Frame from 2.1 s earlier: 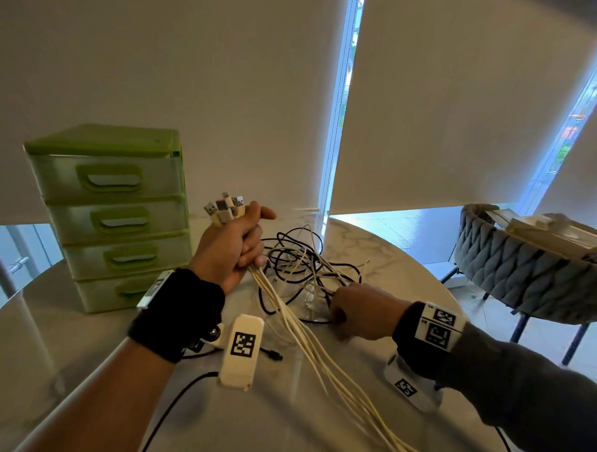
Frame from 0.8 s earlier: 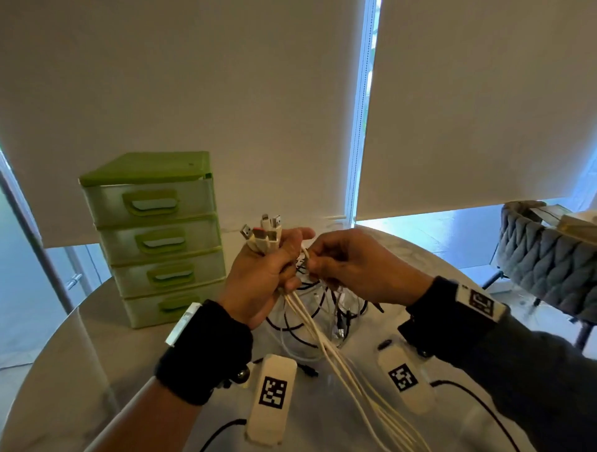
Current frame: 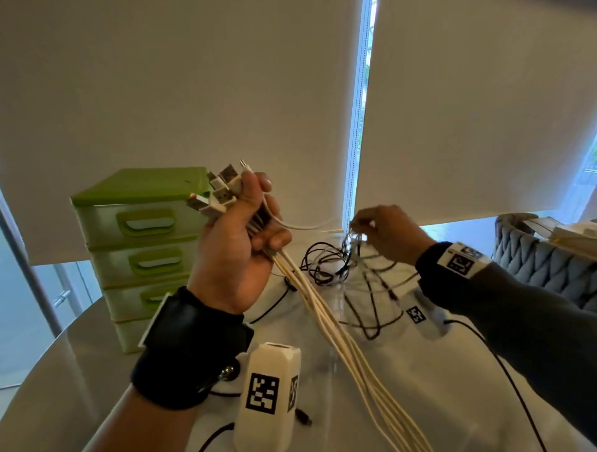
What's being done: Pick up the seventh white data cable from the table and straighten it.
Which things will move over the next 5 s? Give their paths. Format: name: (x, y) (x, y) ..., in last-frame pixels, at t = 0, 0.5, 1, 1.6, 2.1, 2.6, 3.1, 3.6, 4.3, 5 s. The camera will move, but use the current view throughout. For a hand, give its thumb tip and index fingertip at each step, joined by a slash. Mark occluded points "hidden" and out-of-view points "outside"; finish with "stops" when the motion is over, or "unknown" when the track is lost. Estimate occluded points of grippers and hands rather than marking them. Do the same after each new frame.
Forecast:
bundle of white data cables: (303, 287) (290, 282) (303, 306) (304, 312) (295, 306) (275, 321) (292, 325) (290, 307) (256, 286) (280, 311)
white data cable: (312, 226) (364, 231) (341, 270) (339, 291) (346, 305) (343, 249) (300, 233) (281, 217) (245, 203) (321, 138)
tangle of black cables: (338, 272) (348, 275) (336, 300) (336, 300) (336, 300) (344, 298) (335, 304) (334, 262) (338, 293) (342, 302)
left hand: (252, 175)/(268, 190) (260, 201)/(280, 215) (289, 224)/(299, 217) (304, 242)/(285, 251) (255, 187)/(275, 213) (302, 227)/(318, 227) (320, 250)/(324, 256) (269, 209)/(279, 213) (221, 189)/(230, 190) (306, 232)/(315, 222)
right hand: (356, 225)/(353, 235) (365, 193)/(366, 196) (347, 241)/(315, 233) (274, 216)/(253, 210) (365, 356)/(346, 337) (345, 246)/(349, 255) (312, 273)/(310, 226) (346, 219)/(345, 231) (384, 246)/(388, 247) (324, 181)/(319, 197)

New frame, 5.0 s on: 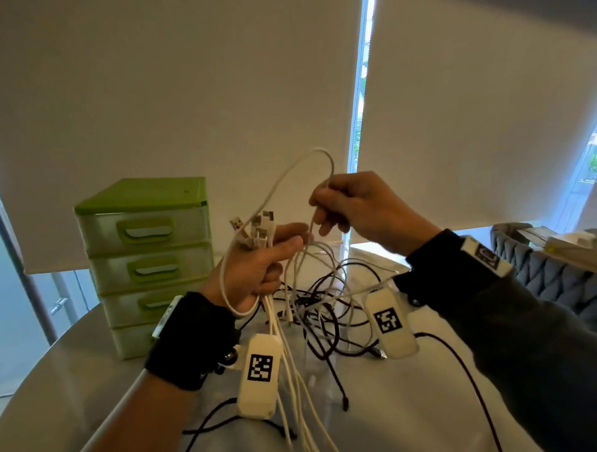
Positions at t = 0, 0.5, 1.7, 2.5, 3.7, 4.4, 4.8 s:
bundle of white data cables: (272, 317) (273, 318) (256, 301) (259, 305) (280, 310) (268, 301) (280, 312)
white data cable: (312, 151) (345, 131) (309, 170) (302, 174) (320, 167) (302, 144) (313, 157)
tangle of black cables: (331, 308) (317, 312) (317, 305) (318, 283) (318, 305) (323, 297) (320, 297)
left hand: (298, 241)/(308, 230) (294, 235)/(301, 246) (258, 211)/(263, 225) (249, 221)/(258, 236) (263, 217)/(273, 232) (238, 200)/(249, 214) (285, 226)/(292, 227)
right hand: (316, 192)/(311, 207) (337, 139)/(329, 132) (354, 217)/(345, 218) (359, 203)/(357, 207) (309, 271)/(309, 266) (315, 253)/(324, 262) (323, 255)/(328, 255)

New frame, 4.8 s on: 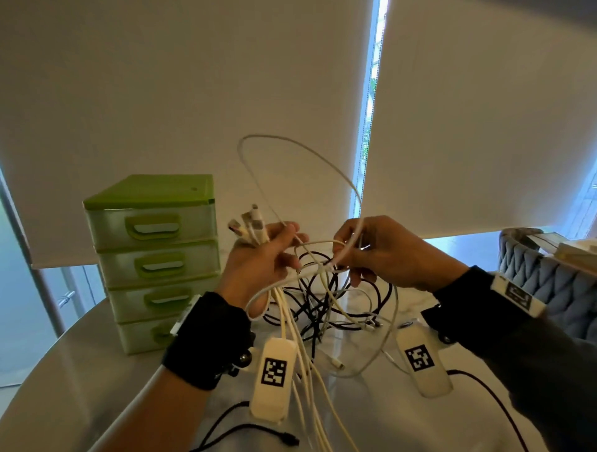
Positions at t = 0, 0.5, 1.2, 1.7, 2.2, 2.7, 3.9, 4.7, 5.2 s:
bundle of white data cables: (285, 312) (277, 309) (278, 314) (292, 317) (278, 320) (258, 303) (286, 335) (477, 393) outside
white data cable: (322, 157) (326, 157) (339, 181) (324, 262) (335, 207) (314, 212) (451, 189) outside hidden
tangle of black cables: (326, 298) (330, 298) (323, 292) (324, 295) (330, 293) (339, 314) (410, 356) stops
left hand: (291, 226)/(299, 227) (262, 210)/(270, 219) (275, 216)/(287, 225) (291, 235)/(306, 240) (279, 228)/(293, 240) (240, 204)/(251, 216) (329, 240)/(342, 262) (505, 256)/(531, 289) outside
right hand: (330, 256)/(335, 256) (327, 263)/(334, 262) (328, 244)/(330, 246) (320, 227)/(324, 238) (353, 221)/(353, 236) (375, 246)/(375, 262) (425, 182)/(372, 193) outside outside/(553, 442)

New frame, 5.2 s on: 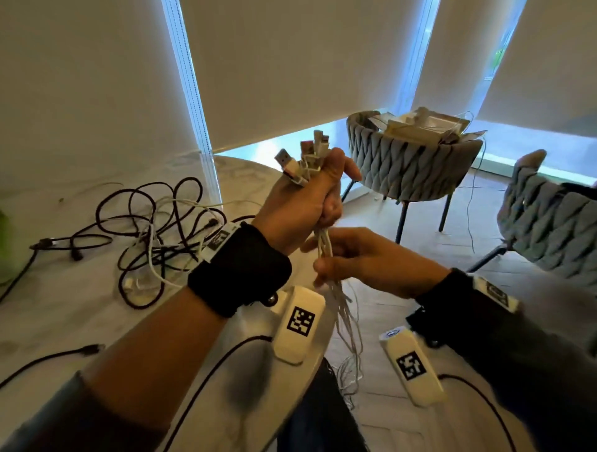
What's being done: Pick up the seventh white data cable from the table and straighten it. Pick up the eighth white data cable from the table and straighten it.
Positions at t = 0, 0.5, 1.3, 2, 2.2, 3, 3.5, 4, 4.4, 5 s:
bundle of white data cables: (326, 253) (349, 227) (322, 254) (305, 230) (310, 221) (280, 211) (254, 232) (115, 248) (70, 257) (37, 244)
white data cable: (154, 242) (154, 242) (154, 242) (154, 242) (154, 242) (154, 242) (154, 242) (154, 242) (154, 242) (196, 235)
left hand: (337, 152)/(356, 182) (323, 134)/(333, 173) (335, 174)/(340, 201) (305, 118)/(308, 156) (300, 107)/(307, 150) (255, 80)/(264, 126) (264, 174)/(226, 163) (107, 179)/(55, 177) (31, 144)/outside outside
right hand: (312, 266)/(299, 255) (416, 208)/(418, 227) (333, 150)/(319, 120) (289, 237)/(271, 216) (290, 241)/(316, 258) (378, 324)/(374, 307) (216, 80)/(187, 77) outside/(25, 141) (225, 175)/(223, 184) (247, 255)/(251, 238)

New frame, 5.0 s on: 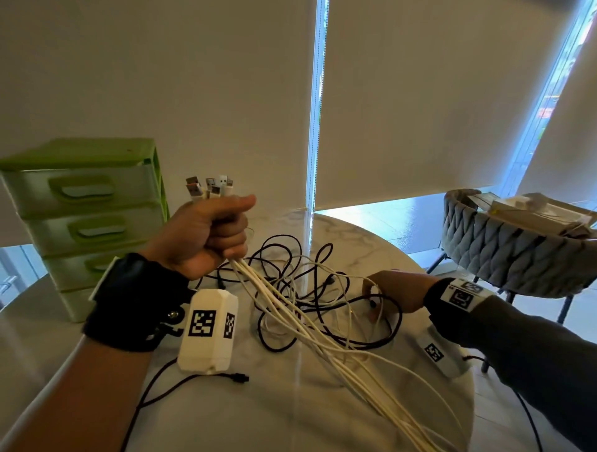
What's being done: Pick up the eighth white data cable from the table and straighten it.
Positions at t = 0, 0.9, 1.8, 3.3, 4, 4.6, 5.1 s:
bundle of white data cables: (263, 287) (259, 269) (232, 231) (245, 252) (220, 241) (231, 243) (246, 268)
white data cable: (347, 298) (301, 187) (246, 174) (283, 166) (248, 185) (254, 180) (260, 158)
tangle of black cables: (308, 291) (280, 254) (262, 259) (273, 249) (259, 248) (282, 275) (279, 265)
left hand: (255, 199)/(216, 216) (248, 184)/(251, 188) (188, 148)/(212, 158) (278, 197)/(277, 194) (214, 162)/(228, 162) (225, 163)/(240, 162) (277, 211)/(276, 217)
right hand: (366, 322)/(368, 305) (300, 156)/(292, 157) (279, 231)/(278, 235) (271, 183)/(257, 176) (309, 219)/(291, 202) (282, 236)/(287, 240) (268, 176)/(265, 178)

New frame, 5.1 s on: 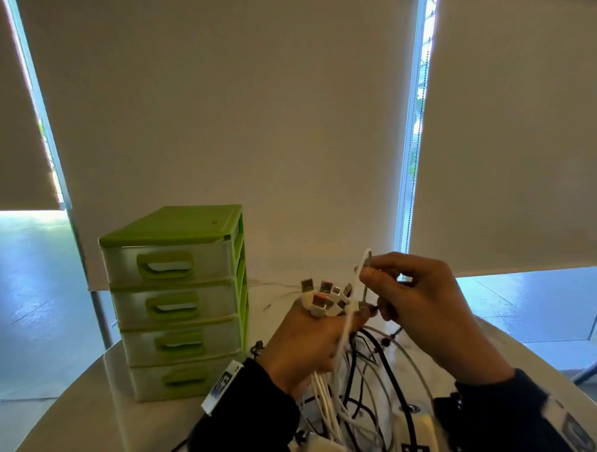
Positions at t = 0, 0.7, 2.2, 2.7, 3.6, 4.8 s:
bundle of white data cables: (322, 387) (307, 362) (300, 370) (297, 373) (302, 380) (317, 405)
white data cable: (359, 275) (326, 203) (146, 275) (150, 248) (182, 247) (195, 250)
tangle of black cables: (366, 377) (352, 348) (350, 337) (374, 358) (385, 346) (391, 361)
left hand: (367, 309)/(365, 314) (330, 276)/(317, 284) (310, 266)/(318, 272) (314, 268)/(318, 269) (320, 277)/(329, 284) (353, 308)/(361, 316)
right hand: (359, 267)/(355, 268) (415, 238)/(420, 212) (357, 295)/(363, 305) (396, 304)/(415, 315) (430, 241)/(424, 256) (510, 186)/(497, 205)

